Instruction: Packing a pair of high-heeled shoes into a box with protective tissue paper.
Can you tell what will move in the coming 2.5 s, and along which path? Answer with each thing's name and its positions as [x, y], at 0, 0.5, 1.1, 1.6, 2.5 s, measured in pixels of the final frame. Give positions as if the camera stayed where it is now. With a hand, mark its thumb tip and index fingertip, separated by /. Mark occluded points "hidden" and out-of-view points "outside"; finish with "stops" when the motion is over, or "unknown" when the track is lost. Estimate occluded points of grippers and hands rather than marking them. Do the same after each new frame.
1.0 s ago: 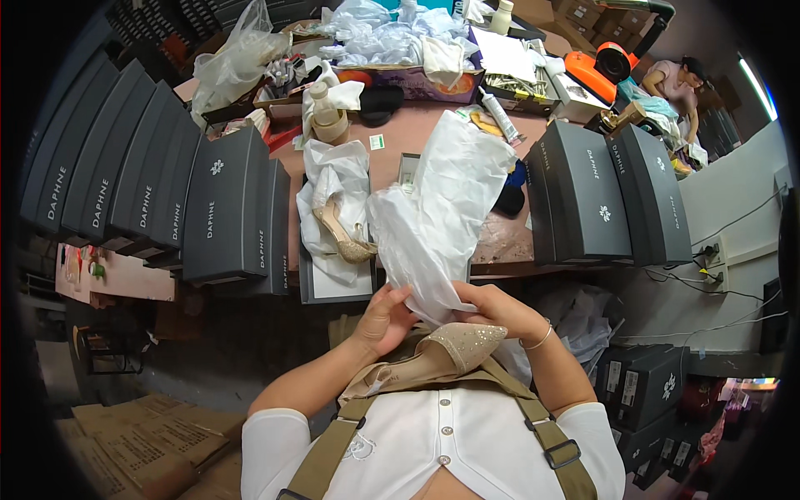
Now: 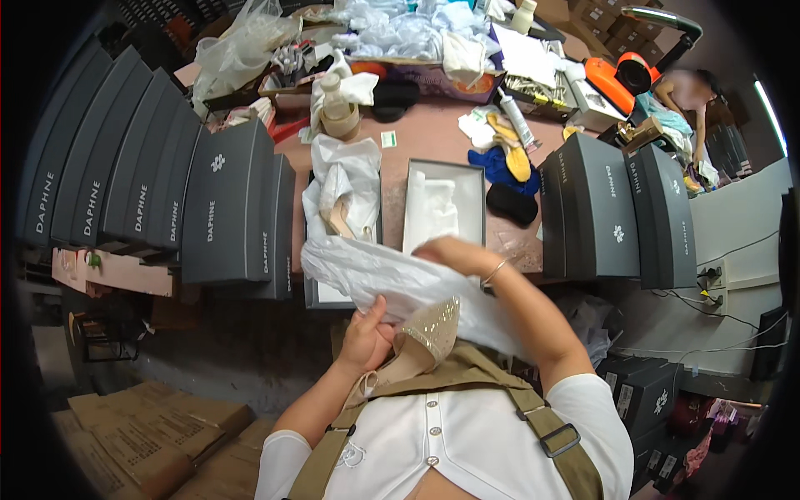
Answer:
white tissue paper sheet: [406, 281] [397, 288] [413, 306] [412, 289] [436, 321]
left hand: [379, 298]/[396, 285] [388, 307]/[393, 286] [416, 350]/[432, 318] [411, 333]/[415, 312] [424, 330]/[429, 311]
right hand: [422, 262]/[418, 260] [458, 299]/[457, 290] [477, 292]/[453, 292] [481, 263]/[442, 217] [406, 323]/[397, 293]

